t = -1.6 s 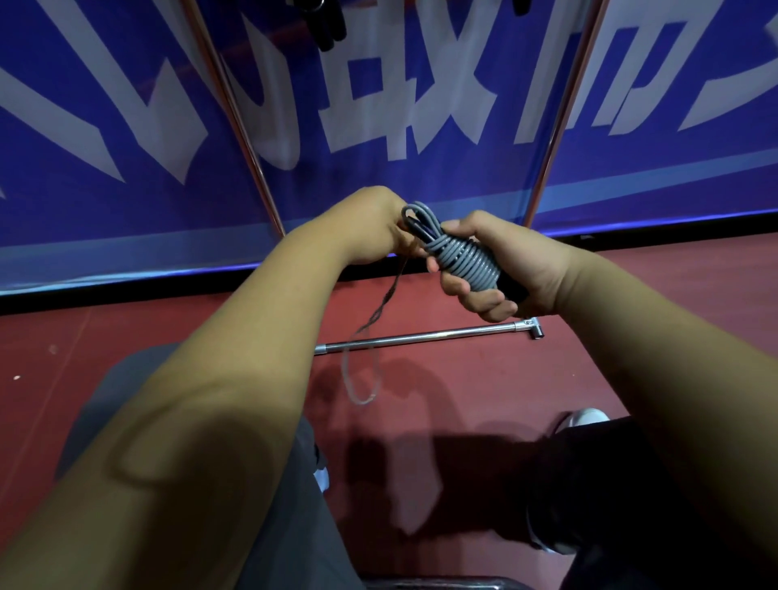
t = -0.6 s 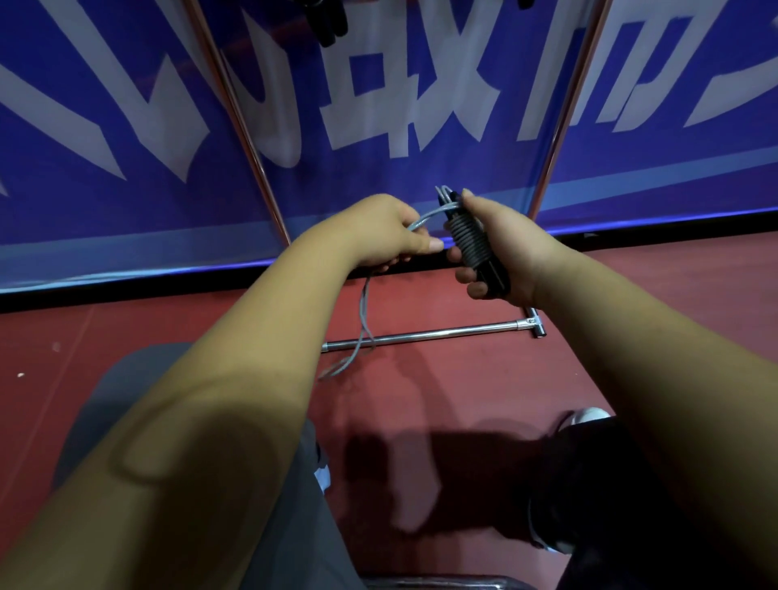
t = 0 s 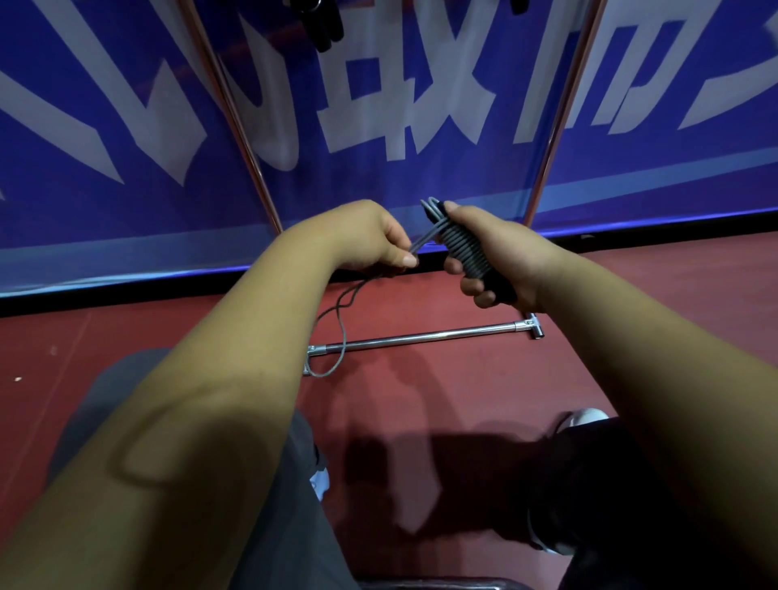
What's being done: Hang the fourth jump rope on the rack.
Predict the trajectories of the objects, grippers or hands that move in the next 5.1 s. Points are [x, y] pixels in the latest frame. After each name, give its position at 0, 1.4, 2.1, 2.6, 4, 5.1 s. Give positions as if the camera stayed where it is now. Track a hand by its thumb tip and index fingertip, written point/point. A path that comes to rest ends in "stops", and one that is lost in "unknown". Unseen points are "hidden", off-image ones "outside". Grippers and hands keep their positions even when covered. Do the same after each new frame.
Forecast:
gray jump rope with black handles: [468, 252] [457, 292] [462, 267] [468, 260] [457, 284] [464, 263]
left hand: [414, 261]/[410, 261] [407, 241]/[424, 232] [412, 246]/[418, 243] [439, 226]/[439, 244] [399, 272]/[409, 273] [429, 255]/[434, 238]
right hand: [447, 206]/[442, 243] [424, 263]/[430, 286] [449, 240]/[438, 258] [461, 207]/[442, 249] [426, 244]/[416, 298] [449, 214]/[436, 247]

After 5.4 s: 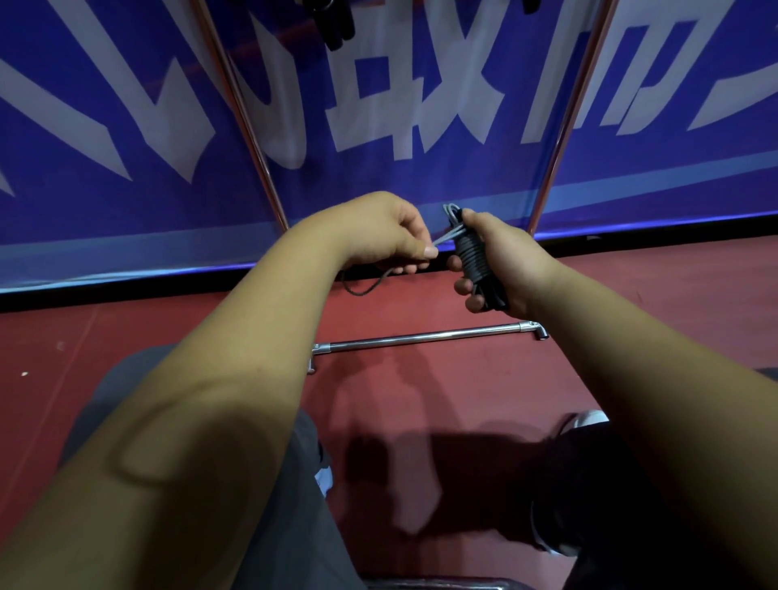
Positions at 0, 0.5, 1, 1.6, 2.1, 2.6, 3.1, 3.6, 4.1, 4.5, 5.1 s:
gray jump rope with black handles: [474, 259] [464, 265] [456, 327] [466, 275] [466, 270] [458, 280] [466, 274] [466, 278] [466, 279] [475, 279] [439, 270]
left hand: [430, 256]/[427, 252] [407, 265]/[411, 270] [409, 288]/[415, 288] [431, 241]/[440, 227] [433, 246]/[429, 237] [416, 239]/[422, 225] [422, 241]/[433, 225] [425, 230]/[429, 224] [431, 239]/[445, 226] [441, 237]/[447, 230] [427, 178]/[425, 175]
right hand: [461, 216]/[452, 243] [450, 231]/[433, 268] [424, 301]/[428, 344] [458, 224]/[440, 259] [454, 217]/[442, 249] [442, 228]/[437, 251] [459, 221]/[448, 243] [451, 227]/[443, 259] [456, 229]/[446, 267] [464, 235]/[445, 264] [434, 224]/[428, 222]

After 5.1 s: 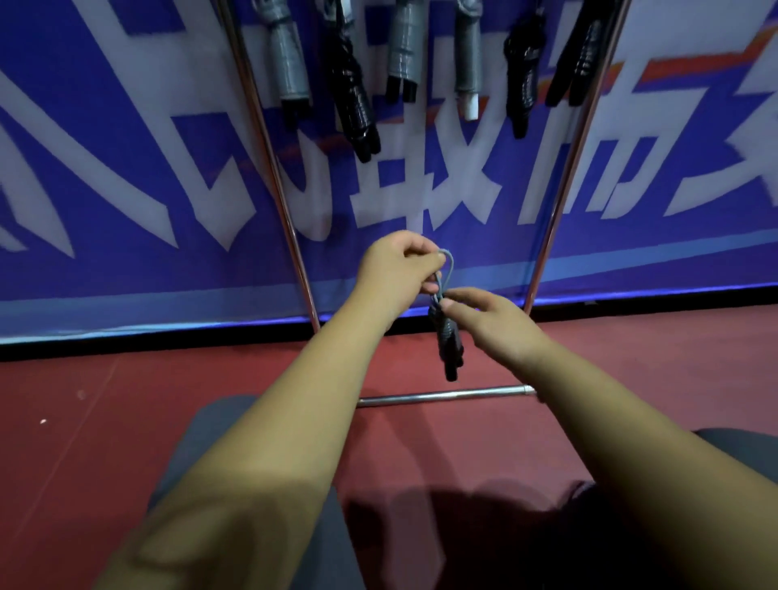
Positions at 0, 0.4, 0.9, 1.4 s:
gray jump rope with black handles: [447, 337] [440, 253] [440, 48] [420, 19]
left hand: [437, 260]/[436, 258] [430, 154]/[426, 149] outside outside
right hand: [443, 298]/[438, 295] [447, 173]/[447, 177] outside outside

